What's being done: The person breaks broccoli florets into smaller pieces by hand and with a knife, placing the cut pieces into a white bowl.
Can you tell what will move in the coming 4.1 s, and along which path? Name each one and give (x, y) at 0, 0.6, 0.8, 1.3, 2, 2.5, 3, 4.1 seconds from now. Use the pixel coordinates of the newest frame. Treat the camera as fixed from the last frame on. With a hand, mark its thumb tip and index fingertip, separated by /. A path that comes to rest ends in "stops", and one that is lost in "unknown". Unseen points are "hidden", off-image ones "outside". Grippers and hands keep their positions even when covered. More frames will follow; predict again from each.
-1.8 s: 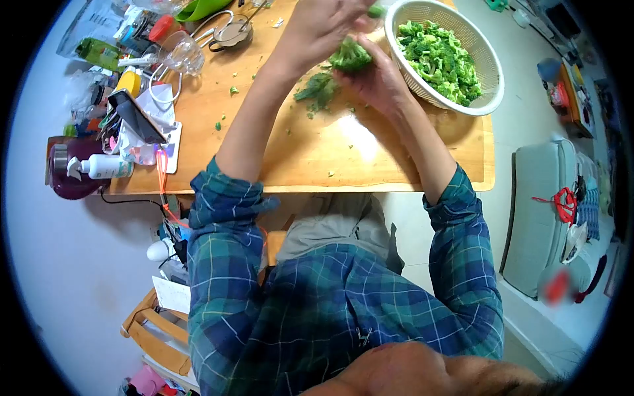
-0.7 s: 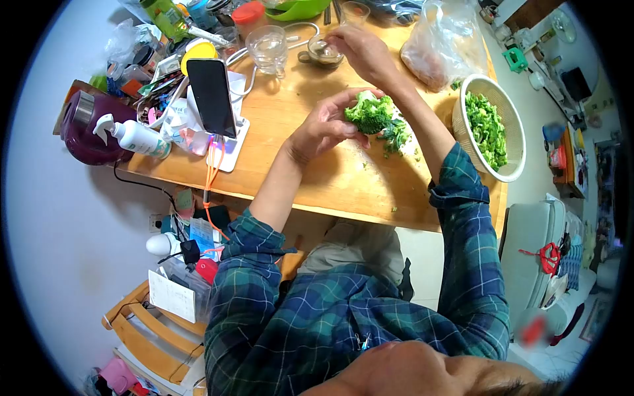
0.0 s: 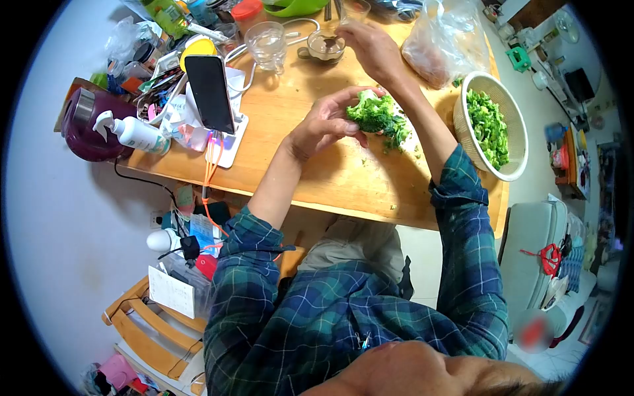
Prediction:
large broccoli piece: (371, 112) (372, 117) (374, 116) (367, 128) (357, 137) (357, 142) (333, 106) (320, 71)
glass coffee cup with black handle: (325, 47) (325, 47) (325, 47) (325, 47) (325, 47) (344, 38) (342, 42) (436, 271)
small metal spoon: (333, 41) (349, 50) (347, 41) (341, 25) (336, 8) hidden hidden hidden
left hand: (356, 129)/(379, 93) (356, 133)/(381, 97) (356, 131)/(382, 95) (344, 142)/(379, 106) (330, 152)/(374, 117) (326, 157)/(378, 118) (300, 117)/(344, 83) (308, 88)/(318, 63)
right hand: (342, 35)/(341, 30) (371, 71)/(364, 58) (388, 33)/(383, 24) (352, 35)/(346, 31) (289, 75)/(299, 53) (321, 72)/(332, 54) (333, 51)/(326, 58) (484, 277)/(479, 293)

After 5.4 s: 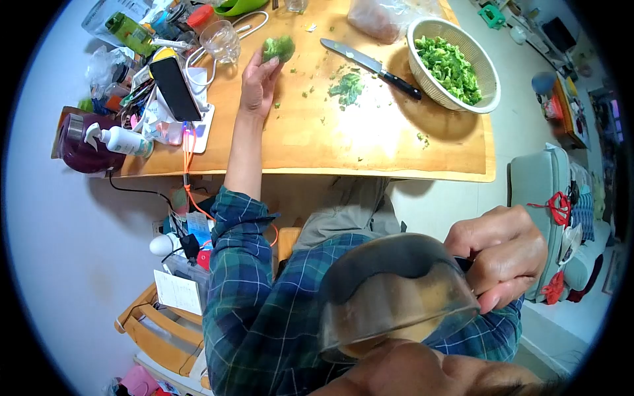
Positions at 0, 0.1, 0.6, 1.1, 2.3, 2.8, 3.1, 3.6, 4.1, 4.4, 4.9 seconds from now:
large broccoli piece: (278, 49) (283, 50) (334, 76) hidden (224, 59) (311, 47) (388, 45) (349, 32) (337, 24) (359, 37) (365, 40)
glass coffee cup with black handle: (396, 297) (399, 300) (294, 200) (224, 76) (234, 87) (226, 80) stops
black-handled kitchen knife: (371, 65) (371, 65) (371, 65) (371, 65) (371, 65) (371, 65) (373, 67) (378, 70) (416, 50) (379, 34) (373, 41)
left hand: (275, 59)/(275, 42) (280, 60)/(279, 43) (337, 92)/(338, 65) (341, 102)/(342, 74) (211, 81)/(219, 48) (308, 65)/(302, 34) (383, 64)/(379, 32) (341, 38)/(336, 24) (338, 36)/(327, 19) (358, 50)/(349, 34) (364, 52)/(357, 38)
right hand: (480, 324)/(468, 293) (480, 327)/(469, 293) (372, 163)/(386, 205) (242, 78)/(251, 89) (248, 107)/(255, 95) (353, 73)/(350, 69) (411, 56)/(399, 35) (404, 91)/(398, 65) (395, 73)/(400, 58) (377, 42)/(372, 30) (377, 49)/(379, 37)

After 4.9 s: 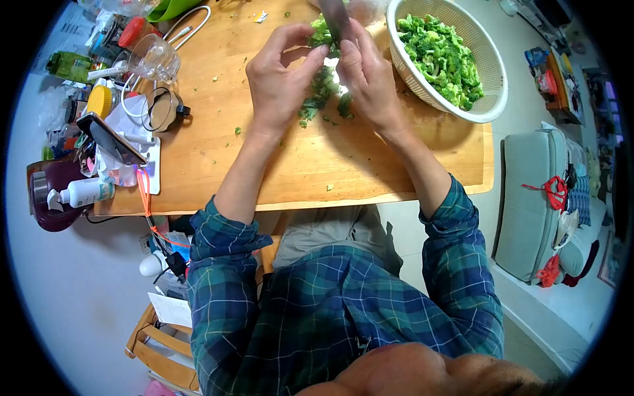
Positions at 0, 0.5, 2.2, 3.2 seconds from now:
large broccoli piece: (323, 34) (333, 31) (322, 51) hidden
black-handled kitchen knife: (340, 26) (350, 25) (332, 32) outside
small broccoli floret: hidden (297, 26) (310, 31) hidden
left hand: (322, 51)/(310, 31) (302, 37)/(294, 23) (311, 40)/(310, 34) (440, 16)/outside
right hand: (341, 46)/(345, 26) (351, 37)/(356, 30) (342, 52)/(347, 45) (350, 43)/(335, 53)

